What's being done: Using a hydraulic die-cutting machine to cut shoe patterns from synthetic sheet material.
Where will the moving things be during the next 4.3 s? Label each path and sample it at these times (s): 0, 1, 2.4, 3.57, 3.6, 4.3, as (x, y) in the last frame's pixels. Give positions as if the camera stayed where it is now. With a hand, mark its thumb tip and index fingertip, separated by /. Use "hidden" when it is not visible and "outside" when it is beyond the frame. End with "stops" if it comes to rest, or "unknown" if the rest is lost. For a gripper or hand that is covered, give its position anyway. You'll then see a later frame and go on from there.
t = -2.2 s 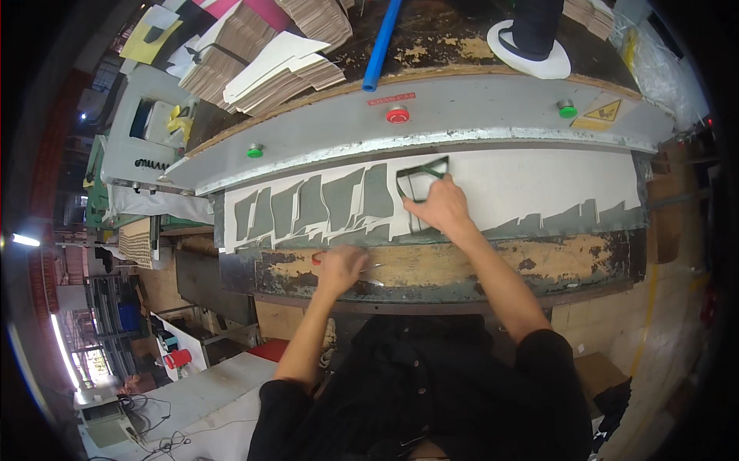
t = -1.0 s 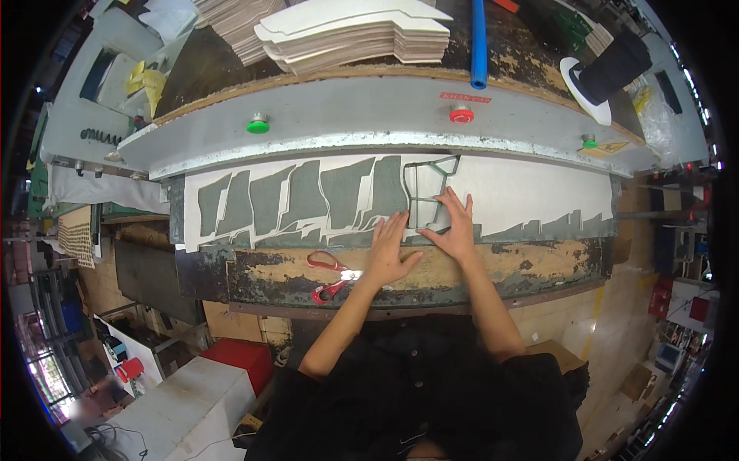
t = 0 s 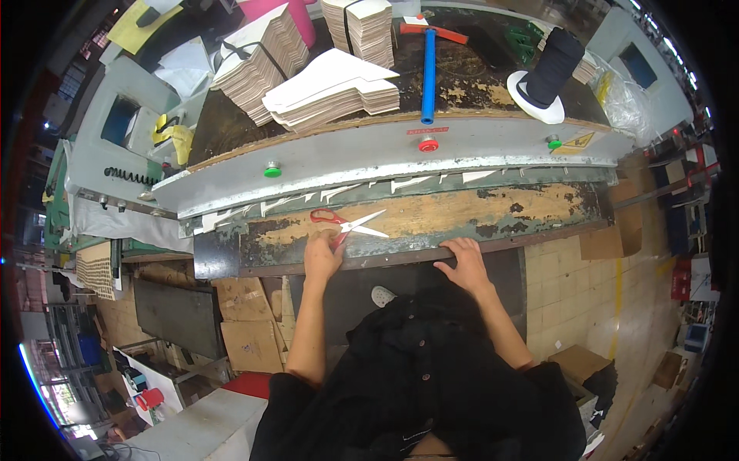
green metal cutting die: (402, 192) (402, 192) (450, 208) hidden hidden hidden
red-handled scissors: (345, 227) (226, 119) stops
worn sliding press table: (410, 217) (414, 265) (414, 265) (419, 226) (418, 224) (407, 216)
left hand: (342, 244)/(333, 231) (385, 231)/(372, 210) (428, 241)/(423, 230) (432, 250)/(428, 240) (433, 251)/(428, 241) (430, 257)/(415, 244)
right hand: (438, 264)/(444, 246) (430, 251)/(442, 239) (459, 229)/(466, 225) (527, 158)/(529, 163) (522, 168)/(523, 169) (461, 247)/(465, 233)

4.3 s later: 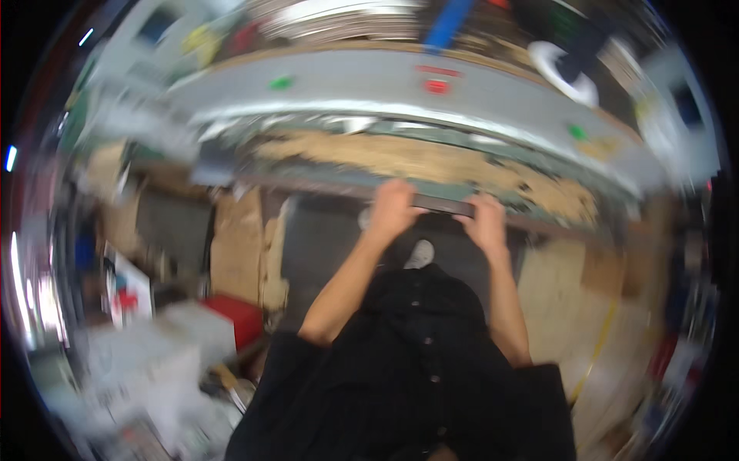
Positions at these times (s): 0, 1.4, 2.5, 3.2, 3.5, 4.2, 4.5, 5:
green metal cutting die: hidden (510, 175) (498, 162) (501, 133) (501, 133) (501, 133) (501, 133) (510, 158)
worn sliding press table: (416, 167) (377, 196) (377, 196) (442, 196) (445, 176) (456, 167) (445, 179) (436, 222)
white cut shoe piece: hidden (399, 161) (411, 94) stops
left hand: (424, 214)/(413, 196) (411, 157)/(411, 148) (480, 217)/(476, 180) (452, 190)/(450, 168) (440, 190)/(440, 174) (438, 202)/(434, 185) (438, 217)/(429, 203) (445, 212)/(439, 208)
right hand: (459, 217)/(469, 204) (536, 155)/(526, 145) (483, 201)/(499, 175) (536, 140)/(545, 161) (526, 147)/(530, 158) (479, 212)/(486, 198) (479, 230)/(486, 219) (495, 183)/(505, 169)

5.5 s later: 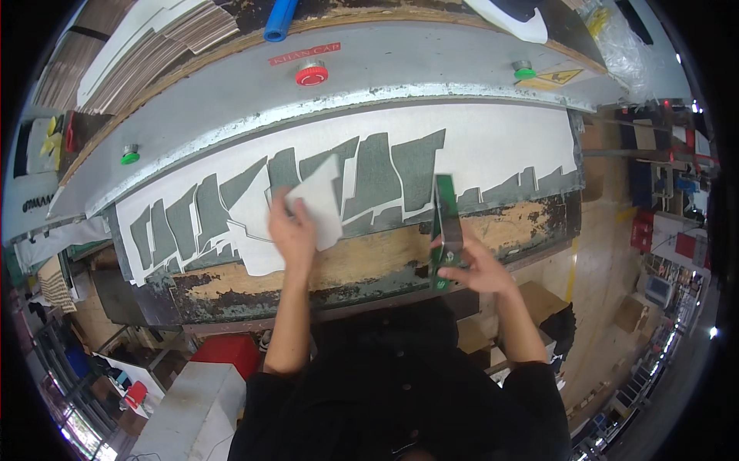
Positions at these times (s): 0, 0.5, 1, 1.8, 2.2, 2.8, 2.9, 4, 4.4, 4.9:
green metal cutting die: (446, 230) (460, 158) (459, 158) (460, 162) hidden hidden hidden (506, 194) (498, 244) (484, 162)
worn sliding press table: (358, 254) (358, 254) (358, 254) (358, 254) (377, 222) (386, 211) (388, 205) (377, 252) stops
white cut shoe piece: (316, 205) (331, 218) stops
white cut shoe piece: hidden hidden hidden hidden hidden hidden hidden (491, 204) (501, 269) (459, 235)
left hand: (300, 200)/(287, 192) (433, 209)/(424, 189) (424, 200)/(420, 191) (432, 200)/(426, 191) (454, 277)/(447, 260) (451, 272)/(446, 259) (455, 266)/(450, 253) (447, 229)/(428, 217) (466, 226)/(462, 230) (446, 213)/(432, 195)
right hand: (440, 274)/(434, 236) (472, 189)/(463, 177) (466, 179)/(465, 176) (472, 176)/(476, 172) (499, 155)/(503, 165) (472, 266)/(480, 249) (475, 255)/(483, 240) (521, 187)/(511, 172) (515, 233)/(489, 223) (486, 196)/(496, 166)

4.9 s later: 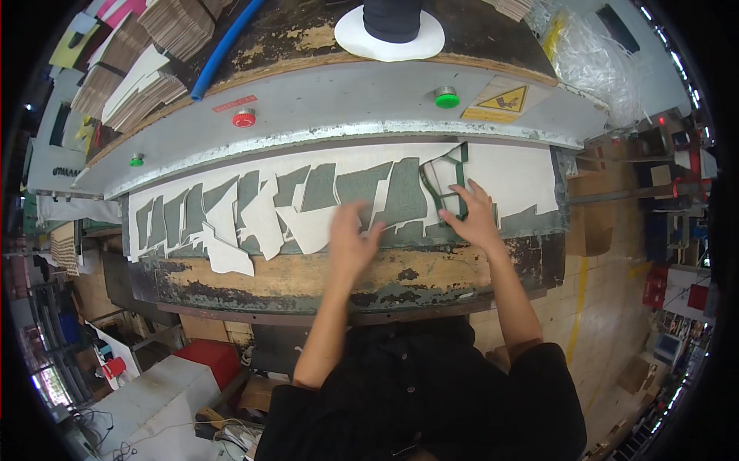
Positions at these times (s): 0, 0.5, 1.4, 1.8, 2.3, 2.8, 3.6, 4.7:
green metal cutting die: (446, 182) (442, 180) (443, 157) (443, 157) (443, 157) (443, 157) (445, 289) (481, 176)
worn sliding press table: (341, 267) (341, 267) (334, 232) (339, 204) (346, 195) (343, 219) (345, 270) (345, 270)
white cut shoe piece: hidden hidden hidden hidden hidden hidden (424, 298) (423, 190)
left hand: (382, 225)/(364, 204) (439, 250)/(423, 205) (411, 268)/(403, 248) (411, 282)/(403, 255) (407, 267)/(398, 250) (402, 271)/(383, 264) (420, 255)/(418, 249) (451, 209)/(447, 201)
right hand: (441, 216)/(455, 185) (435, 218)/(450, 183) (422, 188)/(446, 193) (437, 237)/(446, 223) (440, 265)/(450, 246) (449, 253)/(456, 235) (436, 314)/(435, 280) (487, 196)/(501, 190)

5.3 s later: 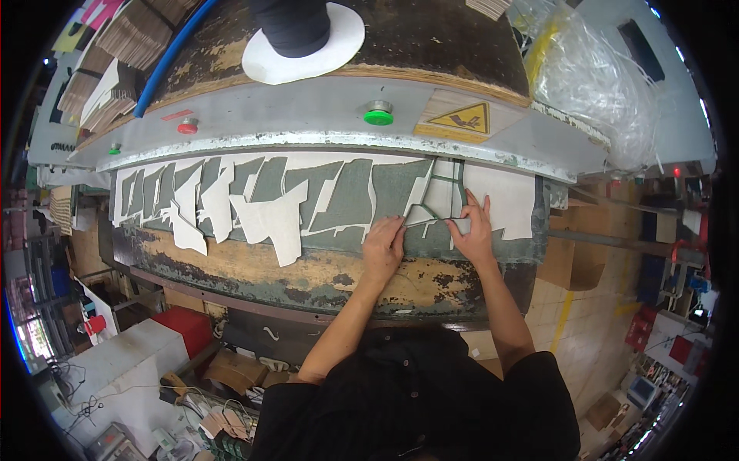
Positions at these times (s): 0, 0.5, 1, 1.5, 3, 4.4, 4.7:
green metal cutting die: (439, 195) (446, 181) hidden hidden (510, 247) (486, 225) (486, 225)
worn sliding press table: (306, 267) (321, 229) (329, 214) (332, 213) (332, 275) stops
white cut shoe piece: hidden hidden hidden hidden (452, 230) (397, 208) (398, 195)
left hand: (401, 228)/(400, 218) (382, 145)/(375, 156) (378, 118)/(358, 145) (395, 292)/(386, 275) (430, 240)/(414, 206) (402, 215)/(402, 205) (400, 207)/(398, 203)
right hand: (449, 220)/(464, 216) (431, 279)/(441, 267) (425, 273)/(441, 270) (438, 297)/(455, 280) (525, 245)/(524, 230) (416, 235)/(423, 234) (417, 234)/(421, 237)

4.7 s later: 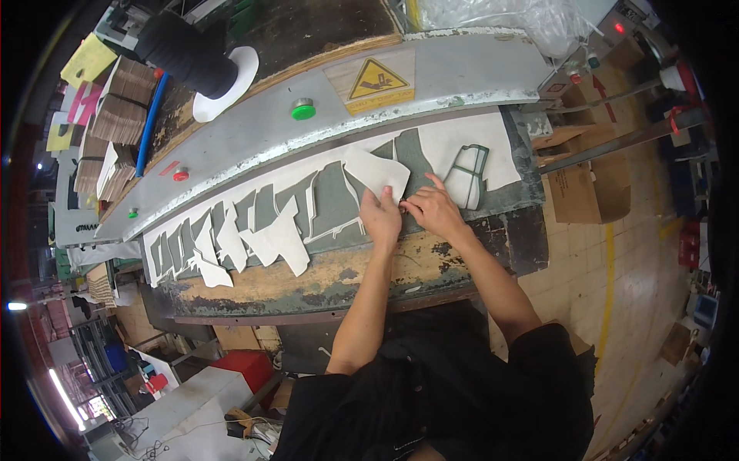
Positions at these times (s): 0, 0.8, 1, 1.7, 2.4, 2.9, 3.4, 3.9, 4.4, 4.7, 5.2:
green metal cutting die: (466, 175) (461, 177) (468, 173) (429, 240) (469, 162) (453, 157) (453, 158) (443, 139) hidden hidden hidden
worn sliding press table: (341, 265) (341, 265) (341, 265) (341, 265) (341, 265) (341, 265) (341, 265) (350, 235) (350, 194) (347, 198) (346, 209)
white cut shoe piece: (378, 175) (365, 235) (346, 251) (380, 244) (275, 189) stops
left hand: (383, 186)/(382, 183) (341, 249)/(334, 242) (329, 249)/(325, 245) (369, 225)/(381, 225) (372, 217)/(337, 192) (453, 219)/(436, 181) (454, 219)/(438, 182) (346, 137)/(345, 153) (377, 213)/(367, 211) (391, 245)/(371, 231) (395, 248)/(374, 241)
right hand: (405, 205)/(412, 207) (440, 211)/(440, 194) (447, 215)/(447, 205) (418, 253)/(415, 234) (473, 205)/(475, 163) (454, 195)/(464, 159) (455, 198)/(466, 161) (453, 221)/(462, 200) (455, 231)/(460, 210) (449, 236)/(457, 213) (456, 236)/(464, 219)

